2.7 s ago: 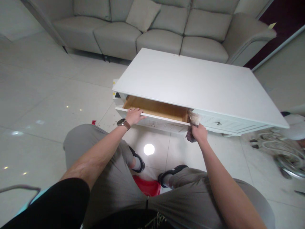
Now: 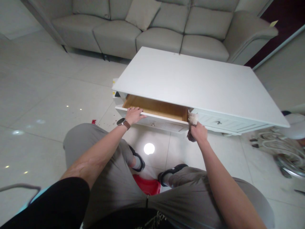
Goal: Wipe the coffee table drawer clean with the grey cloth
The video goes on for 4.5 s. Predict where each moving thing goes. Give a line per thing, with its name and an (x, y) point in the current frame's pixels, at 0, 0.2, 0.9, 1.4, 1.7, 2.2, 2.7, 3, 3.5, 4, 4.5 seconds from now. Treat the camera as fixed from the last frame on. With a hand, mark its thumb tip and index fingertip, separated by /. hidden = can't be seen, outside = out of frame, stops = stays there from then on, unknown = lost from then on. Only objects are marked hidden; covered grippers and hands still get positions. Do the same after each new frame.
grey patterned cloth: (192, 124) (192, 124) (189, 119) (158, 113) (132, 108) (151, 112) (192, 119) (180, 118) (162, 100) (179, 95) (193, 91)
left hand: (147, 114)/(143, 113) (147, 114)/(143, 113) (147, 115)/(144, 114) (121, 94)/(124, 93) (123, 96)/(127, 96) (125, 101)/(128, 101) (136, 107)/(140, 105) (157, 114)/(162, 105) (157, 95)/(158, 91) (148, 117)/(154, 109) (139, 115)/(147, 112)
right hand: (194, 127)/(194, 125) (194, 127)/(193, 125) (184, 126)/(184, 119) (154, 123)/(151, 113) (125, 117)/(122, 107) (150, 123)/(145, 112) (196, 123)/(195, 120) (193, 116)/(192, 114) (168, 99)/(167, 97) unknown

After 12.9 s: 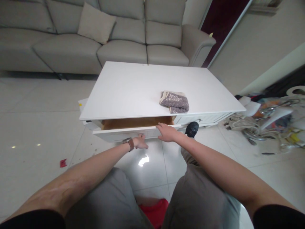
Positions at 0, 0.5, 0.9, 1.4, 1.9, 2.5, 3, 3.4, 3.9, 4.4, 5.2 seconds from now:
grey patterned cloth: (174, 102) (174, 102) (174, 102) (174, 102) (174, 102) (173, 100) (174, 103) (157, 115) (138, 141) (134, 130) (141, 141)
white-fronted wooden drawer: (138, 128) (137, 129) (138, 132) (138, 133) (139, 142) (138, 142) (137, 142) (141, 142) stops
left hand: (148, 149)/(145, 138) (145, 142)/(148, 143) (136, 146)/(139, 145) (141, 145)/(142, 147) (141, 160)/(142, 163) (143, 165)/(144, 162) (142, 166)/(144, 161) (131, 130)/(126, 109) (137, 133)/(142, 127) (132, 125)/(134, 120) (138, 135)/(142, 136)
right hand: (159, 137)/(157, 128) (157, 140)/(158, 134) (158, 145)/(158, 140) (160, 144)/(158, 143) (163, 162)/(159, 160) (170, 109)/(171, 102) (175, 113)/(172, 105) (164, 119)/(160, 110) (151, 136)/(148, 126) (149, 133)/(146, 132) (146, 126)/(145, 126)

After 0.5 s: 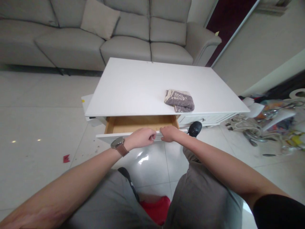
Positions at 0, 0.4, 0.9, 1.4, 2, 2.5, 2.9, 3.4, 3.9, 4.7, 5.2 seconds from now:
grey patterned cloth: (179, 101) (179, 101) (179, 101) (179, 101) (178, 99) (179, 102) (163, 113) (145, 138) (141, 128) (148, 139) (151, 136)
white-fronted wooden drawer: (142, 127) (142, 130) (142, 131) (143, 140) (142, 139) (142, 139) (145, 140) stops
left hand: (151, 140)/(153, 141) (141, 144)/(143, 143) (145, 143)/(146, 145) (146, 158)/(147, 161) (148, 163)/(149, 160) (147, 164)/(149, 159) (138, 127)/(132, 106) (145, 131)/(148, 125) (138, 122)/(140, 118) (146, 133)/(149, 133) (152, 138)/(154, 128)
right hand: (162, 138)/(162, 132) (162, 144)/(162, 139) (164, 142)/(162, 142) (167, 161)/(163, 158) (175, 107)/(175, 100) (179, 112)/(177, 104) (171, 118)/(167, 108) (159, 134)/(156, 124) (156, 131)/(153, 130) (153, 124)/(152, 124) (148, 126)/(151, 123)

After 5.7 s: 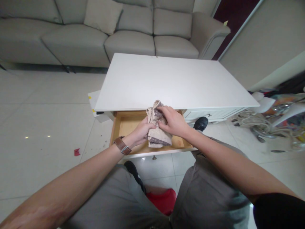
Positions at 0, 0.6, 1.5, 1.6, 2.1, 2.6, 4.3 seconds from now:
grey patterned cloth: (159, 126) (158, 123) (151, 117) (152, 117) (156, 125) (161, 129) (129, 126)
left hand: (157, 129)/(159, 117) (159, 119)/(157, 114) (150, 112)/(152, 112) (152, 113)/(152, 113) (158, 126)/(157, 117) (154, 135)/(157, 127) (151, 156)/(154, 156)
right hand: (159, 121)/(155, 110) (164, 116)/(163, 108) (152, 134)/(144, 131) (151, 136)/(145, 133) (159, 123)/(157, 112) (162, 120)/(160, 116) (131, 129)/(126, 130)

